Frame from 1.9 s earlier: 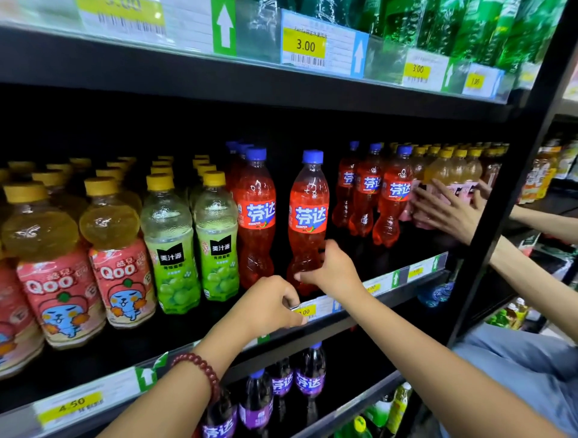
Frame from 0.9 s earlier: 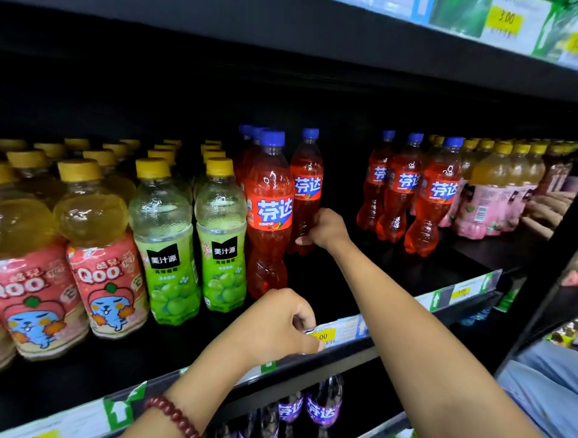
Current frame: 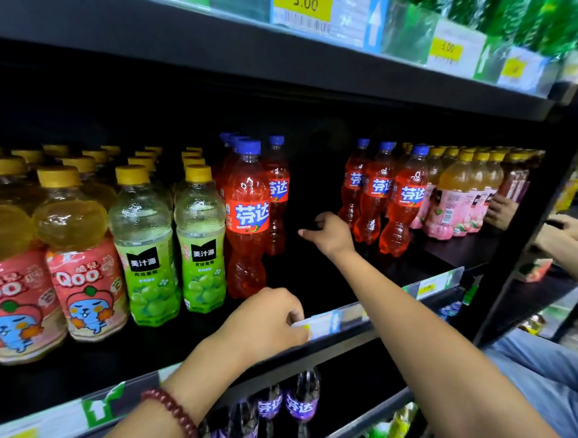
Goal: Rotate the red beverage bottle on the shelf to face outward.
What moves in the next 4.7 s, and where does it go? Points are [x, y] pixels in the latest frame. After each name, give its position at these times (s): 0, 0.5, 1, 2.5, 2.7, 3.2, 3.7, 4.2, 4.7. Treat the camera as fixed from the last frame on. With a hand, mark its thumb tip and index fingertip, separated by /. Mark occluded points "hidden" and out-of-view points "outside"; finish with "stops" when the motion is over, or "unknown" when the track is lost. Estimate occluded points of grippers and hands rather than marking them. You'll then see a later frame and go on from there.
red Fanta bottle with blue cap: [406, 200] [409, 201] [392, 205] hidden hidden hidden hidden [350, 218] [302, 235]
left hand: [315, 330]/[302, 329] [350, 314]/[334, 324] [348, 314]/[336, 323] [315, 271]/[256, 206] [250, 264]/[226, 216] unknown
right hand: [306, 231]/[322, 221] [382, 230]/[408, 224] [371, 242]/[378, 232] outside/[228, 372] outside/[190, 402] outside/[186, 411] [257, 429]/[296, 321] [314, 258]/[342, 217] [290, 269]/[304, 238]

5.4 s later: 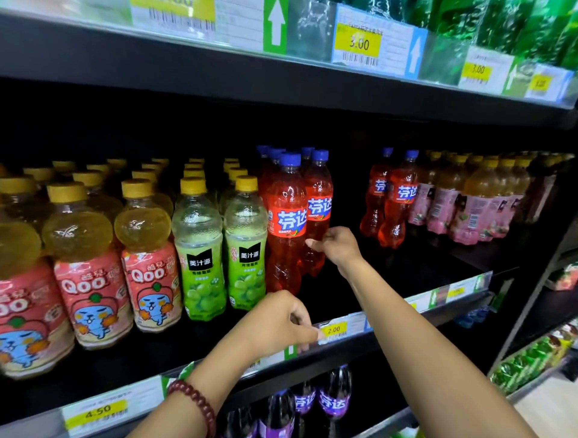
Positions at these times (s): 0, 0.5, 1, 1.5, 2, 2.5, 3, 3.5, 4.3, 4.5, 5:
red Fanta bottle with blue cap: [401, 199] [401, 199] [401, 199] [401, 197] [399, 198] [397, 219] [420, 238] [347, 324] [291, 413] [280, 430] [305, 392]
left hand: [325, 334]/[308, 344] [324, 331]/[309, 341] [328, 329]/[309, 337] [381, 307]/[357, 315] [378, 307]/[356, 314] [379, 309]/[362, 315] [453, 268]/[382, 211] [384, 296]/[340, 251] [336, 280]/[280, 218] [326, 307]/[288, 212] [357, 281]/[318, 216]
right hand: [305, 244]/[316, 242] [302, 238]/[316, 236] [311, 239]/[322, 234] [392, 222]/[403, 219] [381, 227]/[396, 215] [378, 251]/[389, 238] [373, 290]/[393, 259] [338, 406]/[330, 340] outside/[333, 387] outside/[273, 373] outside/[313, 354]

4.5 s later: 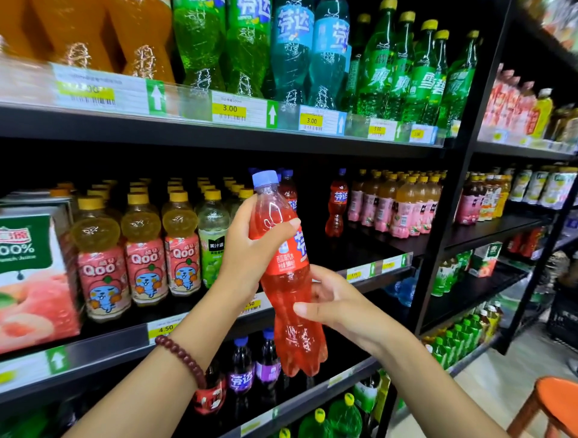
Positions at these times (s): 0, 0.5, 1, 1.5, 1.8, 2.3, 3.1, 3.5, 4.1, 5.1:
red Fanta bottle with blue cap: [285, 273] [308, 262] [359, 209] [323, 207] [314, 216] [309, 211] [300, 203] [299, 197] stops
left hand: [300, 226]/[283, 201] [311, 222]/[295, 203] [297, 273]/[287, 266] [293, 285]/[287, 293] [294, 285]/[290, 291] [295, 286]/[290, 293] [295, 286]/[289, 292] [308, 283]/[299, 288] [343, 272]/[334, 282] [346, 266]/[332, 267]
right hand: [285, 313]/[278, 273] [281, 314]/[295, 269] [328, 252]/[349, 228] [302, 246]/[318, 227] [298, 255]/[308, 238] [295, 252]/[306, 243] [285, 241]/[293, 235] [299, 236]/[307, 237] [330, 218]/[339, 216] [321, 242]/[326, 226]

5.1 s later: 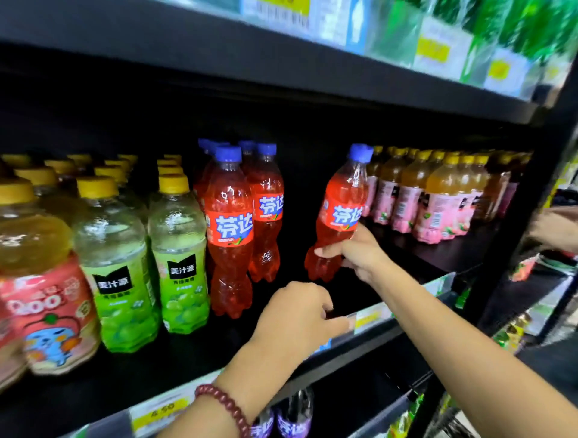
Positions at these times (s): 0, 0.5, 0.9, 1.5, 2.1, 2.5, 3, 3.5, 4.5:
red Fanta bottle with blue cap: [340, 215] hidden hidden hidden hidden hidden [305, 253] [266, 244] [266, 233]
left hand: [357, 314]/[332, 309] [370, 291]/[291, 229] [244, 304]/[179, 254] unknown
right hand: [315, 258]/[324, 233] [256, 346]/[279, 273] outside/[194, 400] unknown

